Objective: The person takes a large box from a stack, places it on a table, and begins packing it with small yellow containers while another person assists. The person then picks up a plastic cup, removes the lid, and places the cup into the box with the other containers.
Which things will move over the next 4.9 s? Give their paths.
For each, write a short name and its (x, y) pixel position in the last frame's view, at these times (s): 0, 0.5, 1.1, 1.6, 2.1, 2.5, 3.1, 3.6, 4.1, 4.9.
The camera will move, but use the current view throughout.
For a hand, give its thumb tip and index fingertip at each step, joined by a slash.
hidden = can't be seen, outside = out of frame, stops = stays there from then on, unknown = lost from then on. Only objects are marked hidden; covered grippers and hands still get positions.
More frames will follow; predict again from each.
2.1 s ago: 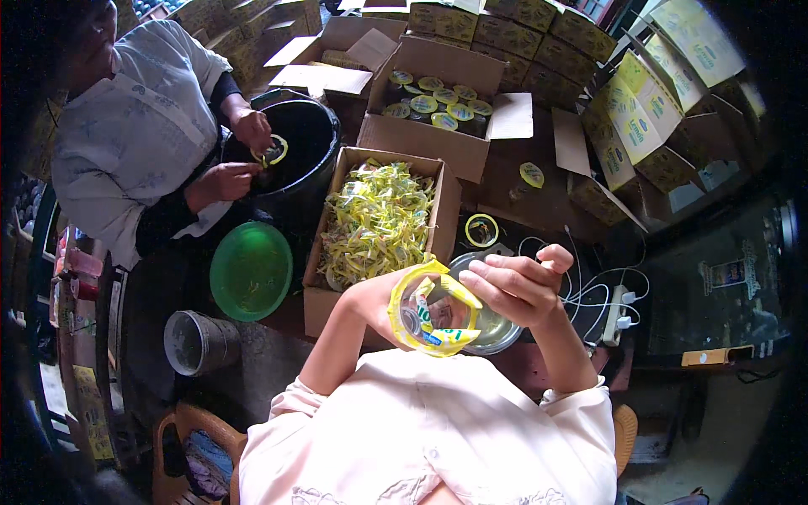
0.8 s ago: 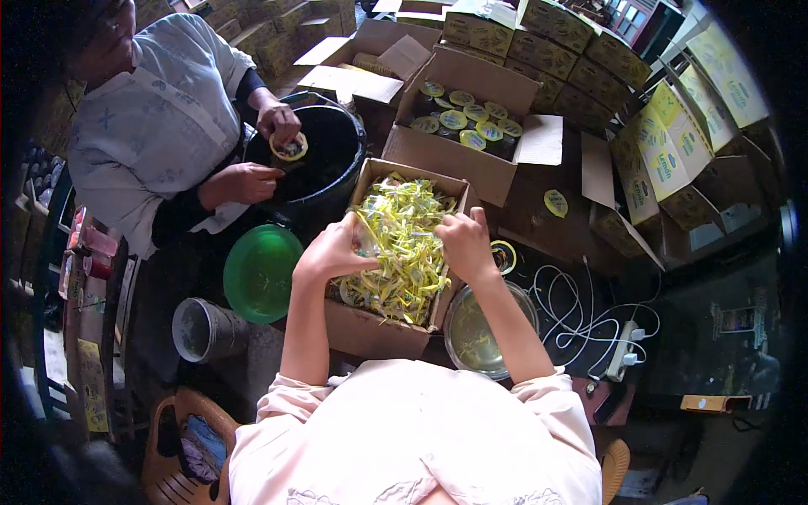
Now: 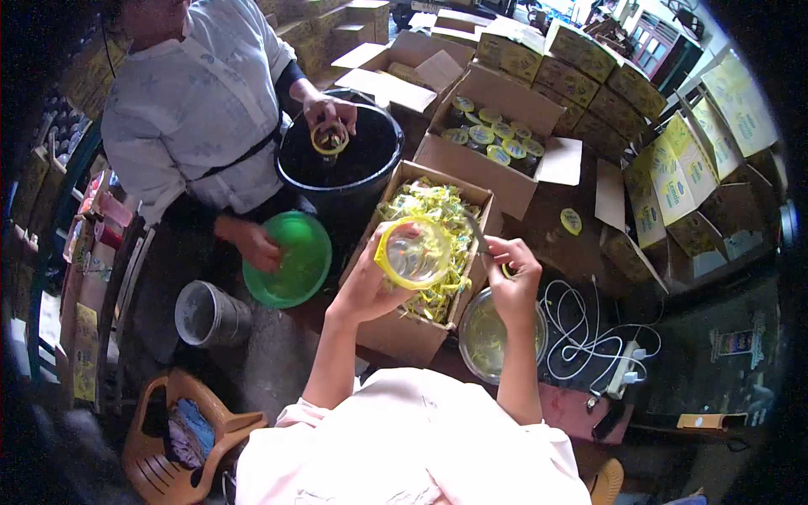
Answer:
clear plastic cup with yellow rim: (414, 252) (412, 254) (414, 265) (419, 292) (432, 302) (439, 305) (449, 301) (457, 284) (460, 266) (456, 270)
small metal cutter blade: (477, 236) (484, 288) (465, 277) (464, 296) (474, 297) (481, 298) (492, 288) (499, 278) (501, 263) (495, 255)
left hand: (420, 281)/(410, 228) (423, 279)/(410, 233) (422, 292)/(402, 240) (449, 324)/(403, 257) (453, 332)/(416, 270) (455, 335)/(428, 274) (459, 334)/(446, 268) (465, 328)/(462, 253) (461, 299)/(467, 240) (462, 303)/(464, 249)
right hand: (489, 259)/(487, 241) (490, 277)/(492, 267) (472, 288)/(475, 281) (465, 308)/(471, 304) (472, 310)/(478, 305) (480, 309)/(485, 303) (490, 301)/(495, 295) (499, 292)/(504, 284) (502, 279)/(507, 270) (496, 272)/(502, 264)

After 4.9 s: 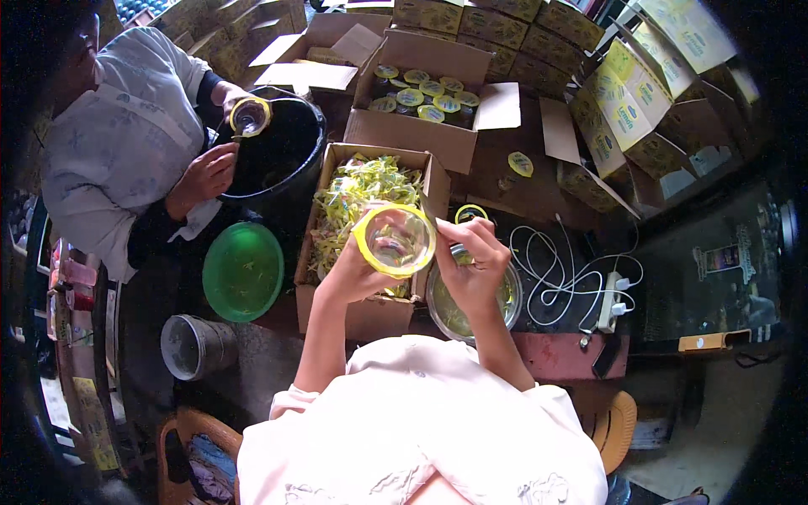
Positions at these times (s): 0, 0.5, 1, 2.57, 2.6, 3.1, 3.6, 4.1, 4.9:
clear plastic cup with yellow rim: (396, 241) (402, 225) (404, 236) (402, 242) (401, 242) (398, 245) (397, 251) (398, 254) (392, 239)
small metal cutter blade: (432, 217) (447, 217) (447, 218) (440, 226) (438, 226) (432, 227) (430, 229) (427, 230) (433, 235)
left hand: (411, 274)/(400, 218) (412, 259)/(393, 199) (416, 269)/(395, 206) (419, 283)/(404, 215) (421, 282)/(404, 215) (421, 276)/(400, 222) (416, 282)/(399, 220) (409, 289)/(400, 232) (408, 270)/(385, 210)
right hand: (438, 234)/(441, 225) (451, 235)/(455, 226) (451, 241)/(456, 233) (444, 244)/(447, 237) (443, 244)/(446, 237) (438, 245)/(441, 238) (437, 246)/(441, 237) (437, 246)/(438, 237) (439, 250)/(441, 244)

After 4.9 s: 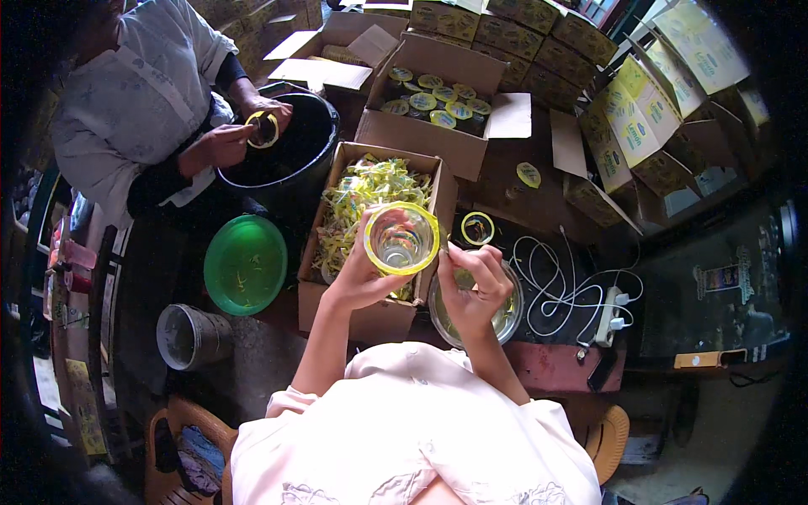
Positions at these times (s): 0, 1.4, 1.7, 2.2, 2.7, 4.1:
clear plastic cup with yellow rim: (401, 240) (402, 253) (402, 253) (394, 250) (394, 251) (371, 247)
small metal cutter blade: (443, 239) (436, 235) (436, 231) (429, 230) (427, 230) (400, 222)
left hand: (415, 273)/(396, 211) (418, 281)/(402, 227) (414, 286)/(407, 226) (418, 284)/(393, 217) (411, 274)/(389, 221) (391, 280)/(374, 220)
right hand: (447, 254)/(451, 248) (445, 251)/(447, 242) (444, 247)/(445, 239) (436, 246)/(437, 238) (432, 248)/(436, 238) (408, 238)/(410, 229)

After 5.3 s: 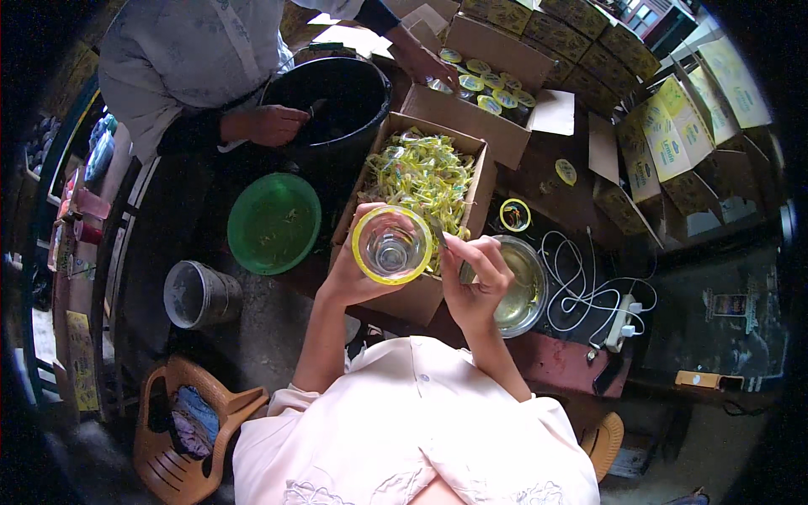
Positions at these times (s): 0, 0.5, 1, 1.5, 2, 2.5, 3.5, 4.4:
clear plastic cup with yellow rim: (391, 245) (393, 246) (401, 253) (412, 253) (409, 231) (409, 249) (421, 260) (424, 261)
small metal cutter blade: (439, 232) (438, 241) (442, 232) (444, 226) (468, 219) (459, 227) (434, 253) (436, 254)
left hand: (414, 275)/(390, 207) (414, 279)/(390, 208) (419, 286)/(407, 216) (425, 290)/(420, 219) (423, 266)/(411, 200) (429, 281)/(410, 214) (429, 289)/(425, 235) (429, 283)/(423, 237)
right hand: (447, 250)/(448, 237) (439, 259)/(443, 250) (446, 250)/(448, 239) (451, 242)/(452, 234) (470, 236)/(476, 226) (467, 239)/(471, 229) (457, 270)/(451, 261) (460, 271)/(454, 263)

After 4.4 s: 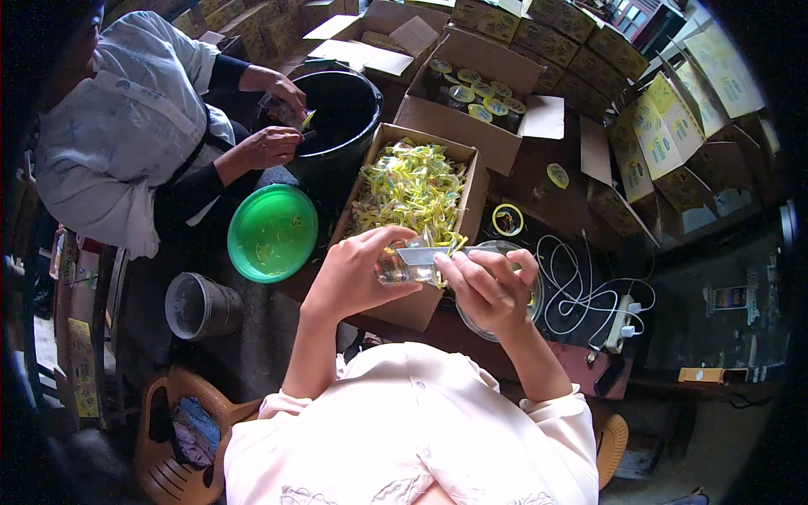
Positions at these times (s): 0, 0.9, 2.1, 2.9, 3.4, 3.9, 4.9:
clear plastic cup with yellow rim: (414, 263) (408, 236) (400, 239) (410, 252) stops
small metal cutter blade: (425, 255) (459, 208) (449, 231) (443, 226) (445, 230) (437, 227) (450, 235)
left hand: (420, 285)/(413, 239) (410, 264)/(390, 215) (422, 268)/(397, 209) (428, 277)/(420, 225) (427, 277)/(421, 226) (415, 286)/(415, 227) (420, 289)/(416, 229)
right hand: (450, 271)/(443, 264) (469, 221)/(468, 210) (451, 245)/(456, 235) (453, 242)/(455, 231) (452, 244)/(454, 235) (448, 244)/(449, 234) (451, 253)/(456, 245)

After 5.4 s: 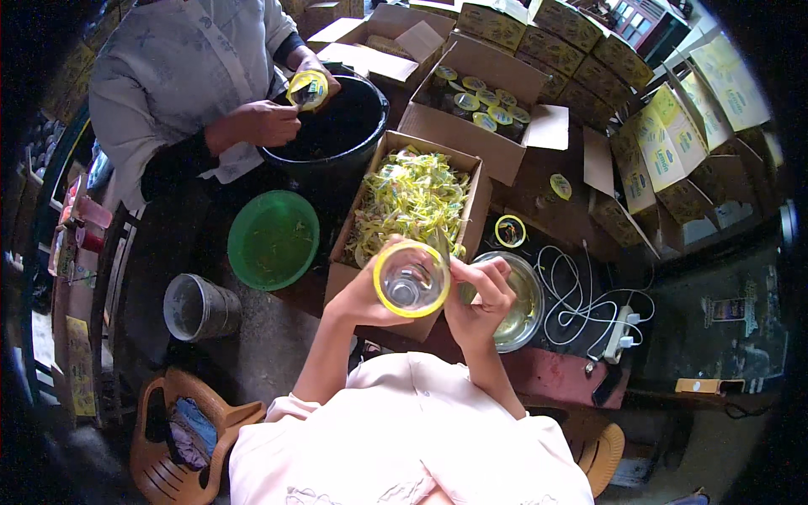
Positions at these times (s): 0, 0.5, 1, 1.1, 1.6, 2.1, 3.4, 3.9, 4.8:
clear plastic cup with yellow rim: (410, 279) (412, 277) (401, 252) (402, 253) (410, 262) (342, 249) (352, 253) (369, 265) (354, 259)
small metal cutter blade: (443, 251) (443, 248) (446, 250) (443, 249) (448, 227) (465, 270) (450, 288) (455, 291) (457, 317)
left hand: (422, 312)/(423, 252) (416, 317)/(423, 258) (417, 288)/(404, 219) (416, 287)/(405, 222) (421, 296)/(418, 236) (363, 272)/(344, 223) (370, 278)/(357, 234) (382, 292)/(376, 246) (366, 287)/(362, 244)
right hand: (447, 271)/(450, 263) (449, 267)/(451, 257) (447, 268)/(452, 260) (447, 268)/(450, 260) (447, 250)/(452, 239) (466, 277)/(475, 260) (451, 301)/(464, 285) (450, 296)/(463, 271) (467, 330)/(477, 310)

